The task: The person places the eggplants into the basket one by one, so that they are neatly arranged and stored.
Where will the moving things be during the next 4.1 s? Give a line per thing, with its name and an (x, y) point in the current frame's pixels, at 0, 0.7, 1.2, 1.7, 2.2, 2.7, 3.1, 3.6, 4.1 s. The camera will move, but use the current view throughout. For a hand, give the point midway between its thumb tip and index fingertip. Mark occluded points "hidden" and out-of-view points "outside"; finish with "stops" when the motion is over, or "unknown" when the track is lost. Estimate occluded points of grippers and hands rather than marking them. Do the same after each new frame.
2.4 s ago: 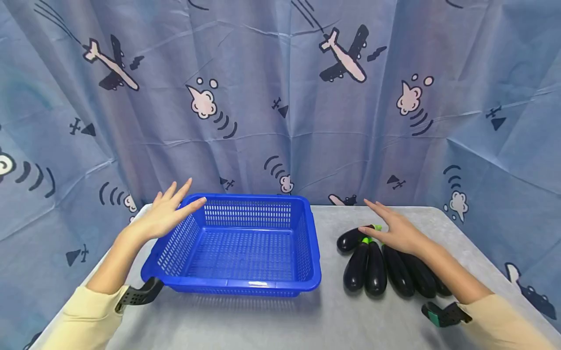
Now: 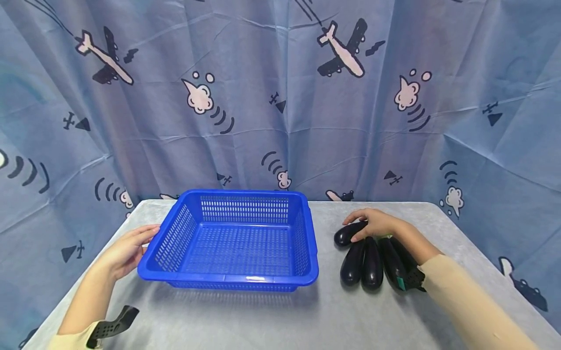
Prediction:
dark purple eggplant with green stem: (352, 232) (349, 232) (347, 229) (348, 222) (346, 215) (345, 213) (347, 208) (341, 206) (327, 203)
dark purple eggplant with green stem: (352, 264) (345, 256) (343, 254) (340, 250) (330, 233) stops
right hand: (356, 232) (356, 233) (354, 228) (354, 222) (352, 215) (352, 213) (353, 208) (346, 204) (333, 201)

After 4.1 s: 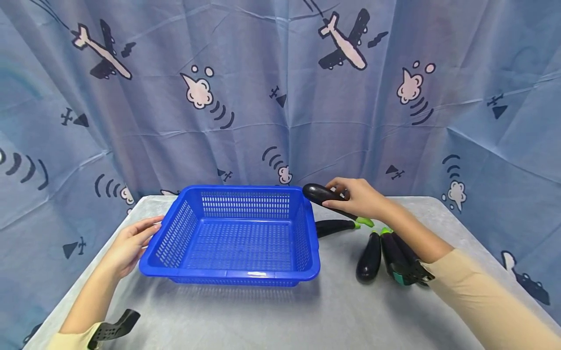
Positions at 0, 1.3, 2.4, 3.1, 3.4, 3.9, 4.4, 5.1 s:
dark purple eggplant with green stem: (329, 198) (289, 196) (261, 201) (244, 201) (234, 203) (227, 207) (221, 213) (211, 232)
right hand: (334, 197) (295, 196) (267, 200) (251, 200) (242, 203) (235, 207) (230, 214) (223, 232)

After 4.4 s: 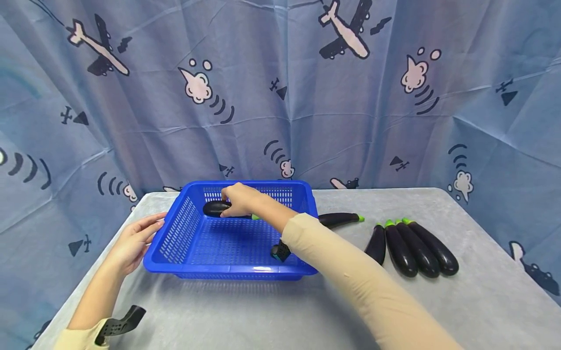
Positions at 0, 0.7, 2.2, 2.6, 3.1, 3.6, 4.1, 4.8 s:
dark purple eggplant with green stem: (224, 209) (213, 228) (204, 245) (203, 244) (198, 243) (197, 242) (202, 243) (208, 240)
right hand: (232, 209) (225, 228) (211, 238) (212, 231) (208, 231) (209, 231) (212, 229) (220, 222)

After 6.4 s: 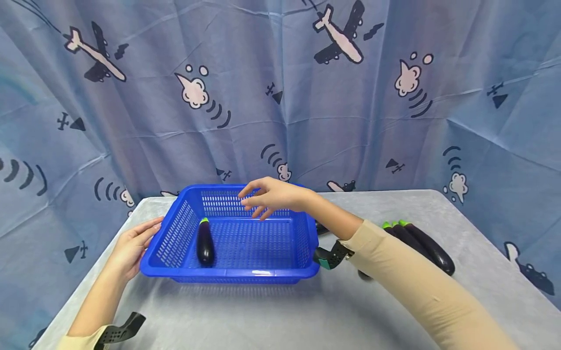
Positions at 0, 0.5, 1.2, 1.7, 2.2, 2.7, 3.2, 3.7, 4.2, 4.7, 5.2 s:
dark purple eggplant with green stem: (323, 228) (323, 228) (323, 228) (323, 228) (323, 228) (323, 228) (328, 224) (330, 226) (331, 224) (332, 220) (331, 216)
right hand: (251, 201) (270, 195) (301, 186) (330, 187) (341, 201) (341, 211) (337, 216) (338, 213) (338, 211) (343, 206) (342, 204)

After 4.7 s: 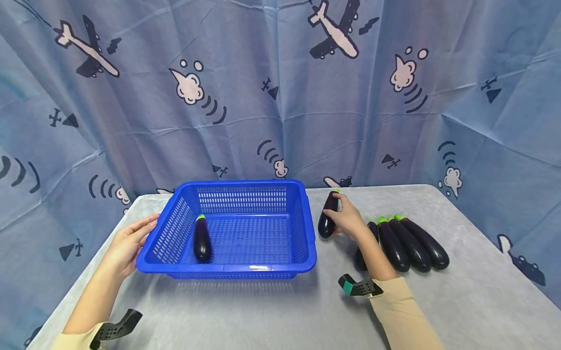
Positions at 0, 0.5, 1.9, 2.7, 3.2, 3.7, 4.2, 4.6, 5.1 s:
dark purple eggplant with green stem: (329, 215) (328, 211) (324, 196) (314, 197) (302, 199) (293, 198) (280, 193) (271, 190) (257, 187)
right hand: (339, 202) (339, 200) (335, 185) (322, 185) (312, 189) (301, 187) (288, 181) (278, 178) (263, 176)

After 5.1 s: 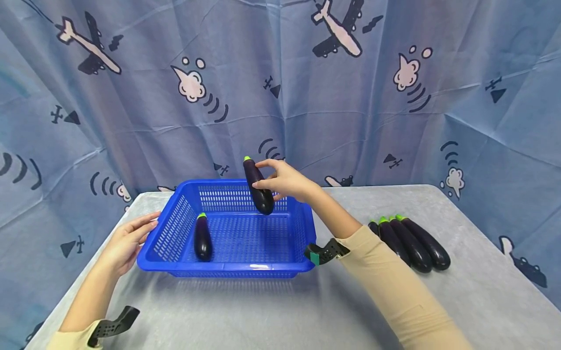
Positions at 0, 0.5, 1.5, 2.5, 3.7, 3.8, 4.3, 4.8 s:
dark purple eggplant with green stem: (203, 238) (203, 238) (203, 238) (203, 238) (197, 238) stops
dark purple eggplant with green stem: (259, 187) (241, 191) (221, 210) (223, 234) (213, 237) stops
right hand: (264, 175) (245, 181) (227, 201) (229, 224) (223, 227) stops

